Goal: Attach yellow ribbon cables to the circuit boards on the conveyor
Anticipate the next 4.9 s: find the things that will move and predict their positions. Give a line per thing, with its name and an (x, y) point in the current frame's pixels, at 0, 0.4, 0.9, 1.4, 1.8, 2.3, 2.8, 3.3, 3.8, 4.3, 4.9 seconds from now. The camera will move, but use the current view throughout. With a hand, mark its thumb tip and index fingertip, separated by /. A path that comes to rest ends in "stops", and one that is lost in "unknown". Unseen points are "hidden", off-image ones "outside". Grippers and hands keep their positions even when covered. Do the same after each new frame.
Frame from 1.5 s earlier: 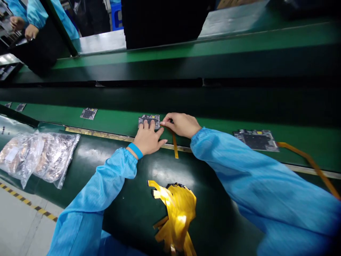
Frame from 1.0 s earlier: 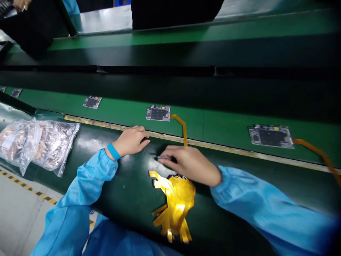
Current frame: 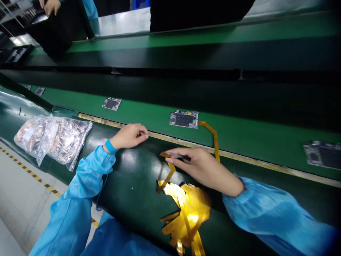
yellow ribbon cable: (172, 169) (155, 142) (144, 129) (136, 119) (139, 120) (144, 120) (148, 122) (152, 122) (156, 122) (161, 124) (165, 124)
metal tweezers: (178, 156) (160, 128) (148, 115) (141, 107) (144, 108) (148, 108) (152, 108) (157, 108) (161, 109) (165, 110) (169, 110)
small circuit board: (112, 104) (118, 103) (122, 104) (123, 106) (126, 107) (130, 107) (133, 108) (138, 109) (141, 110) (145, 110) (149, 111)
left hand: (145, 136)/(147, 138) (119, 108)/(119, 109) (121, 107)/(122, 109) (122, 115)/(127, 111) (125, 116)/(129, 112) (128, 117)/(132, 113) (131, 118)/(135, 113) (134, 119)/(139, 114) (137, 120)/(142, 115) (141, 121)/(145, 116) (154, 128)/(155, 117)
right hand: (165, 158)/(161, 158) (149, 130)/(154, 136) (138, 118)/(141, 121) (135, 111)/(135, 111) (138, 111)/(139, 112) (142, 112)/(143, 112) (146, 112)/(147, 113) (149, 112)/(151, 114) (152, 113)/(155, 115) (154, 115)/(157, 115) (161, 115)/(161, 117)

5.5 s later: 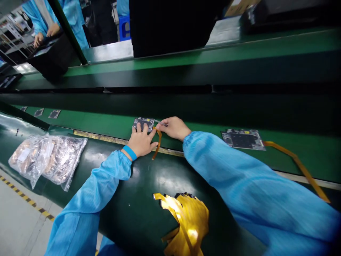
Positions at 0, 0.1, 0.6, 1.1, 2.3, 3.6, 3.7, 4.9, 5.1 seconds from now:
yellow ribbon cable: (160, 138) (162, 137) (171, 141) (179, 144) (319, 156) stops
metal tweezers: (163, 124) (164, 124) (165, 125) (180, 133) (160, 166) hidden hidden (164, 168) (165, 168)
small circuit board: (144, 125) (145, 125) (153, 125) (288, 125) stops
left hand: (156, 143)/(154, 130) (157, 143)/(155, 129) (162, 143)/(158, 129) (160, 148)/(160, 143) (159, 162)/(144, 165) (160, 161)/(144, 163) (161, 161)/(145, 164) (160, 164)/(148, 165) (160, 164)/(148, 166)
right hand: (157, 127)/(156, 129) (156, 125)/(158, 128) (160, 126)/(159, 128) (169, 135)/(172, 136) (150, 164)/(152, 164) (151, 165)/(153, 164) (152, 165)/(153, 164) (158, 168)/(160, 171) (158, 168)/(159, 170)

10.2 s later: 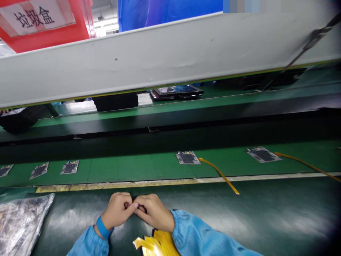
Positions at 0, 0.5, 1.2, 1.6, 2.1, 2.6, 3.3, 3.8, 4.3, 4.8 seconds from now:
metal tweezers: (141, 208) (141, 208) (141, 208) (141, 208) (141, 207) (141, 208) (141, 208) (141, 208) (141, 207) (145, 244)
left hand: (136, 204)/(127, 211) (136, 203)/(127, 212) (136, 203)/(127, 212) (137, 204)/(127, 212) (136, 204)/(127, 211) (136, 204)/(127, 211) (136, 205)/(127, 212) (136, 204)/(127, 212) (136, 199)/(126, 210) (129, 193)/(127, 211)
right hand: (135, 209)/(137, 213) (135, 209)/(136, 213) (135, 209)/(136, 213) (135, 209)/(136, 213) (134, 209)/(136, 213) (135, 210)/(137, 213) (135, 209)/(137, 212) (135, 210)/(137, 214) (134, 208)/(138, 214) outside/(150, 244)

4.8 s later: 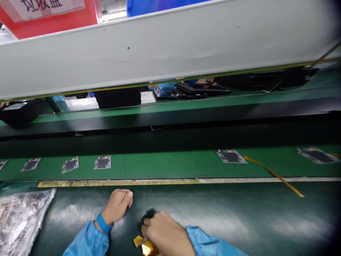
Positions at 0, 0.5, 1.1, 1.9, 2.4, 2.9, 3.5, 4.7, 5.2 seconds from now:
yellow ribbon cable: hidden hidden hidden (148, 217) (144, 213) (149, 197) (151, 170) (159, 172) (164, 172)
metal tweezers: (144, 240) (143, 236) (145, 247) (149, 204) (149, 201) (152, 184) (149, 159) (152, 159) (156, 159)
small circuit board: (103, 162) (103, 162) (103, 162) (103, 162) (103, 162) (103, 162) (133, 157) (141, 160) (144, 161)
left hand: (130, 191)/(127, 208) (132, 191)/(127, 208) (132, 191)/(127, 208) (132, 190)/(130, 207) (136, 196)/(131, 202) (132, 180)/(130, 186) (136, 163)/(133, 162) (141, 173)/(142, 169) (156, 177)/(150, 165)
right hand: (148, 255)/(149, 241) outside/(148, 237) outside/(152, 246) (137, 209)/(150, 217) (138, 206)/(153, 211) (141, 185)/(148, 194) (143, 162)/(147, 167) (148, 164)/(152, 167) (150, 163)/(157, 167)

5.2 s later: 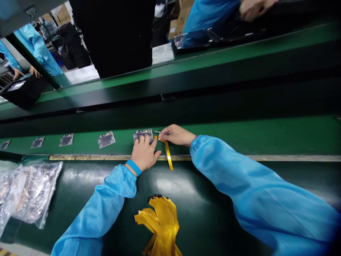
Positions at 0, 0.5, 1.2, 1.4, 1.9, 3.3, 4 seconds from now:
yellow ribbon cable: (167, 146) (175, 149) (186, 158) (177, 150) stops
metal tweezers: (162, 133) (164, 134) (174, 136) (173, 171) (160, 199) (157, 134) (157, 130)
small circuit board: (143, 137) (147, 137) (153, 138) (154, 141) stops
small circuit board: (107, 139) (107, 139) (107, 139) (107, 139) (107, 139) (128, 137) (132, 137)
left hand: (159, 151)/(155, 139) (168, 151)/(159, 138) (160, 151)/(161, 142) (144, 154)/(145, 151) (138, 167)/(139, 164) (131, 141)/(135, 137) (147, 135)/(144, 134)
right hand: (155, 137)/(162, 141) (161, 132)/(160, 134) (169, 136)/(170, 138) (161, 173)/(165, 174) (154, 200)/(158, 203) (147, 138)/(152, 141) (149, 133)/(151, 134)

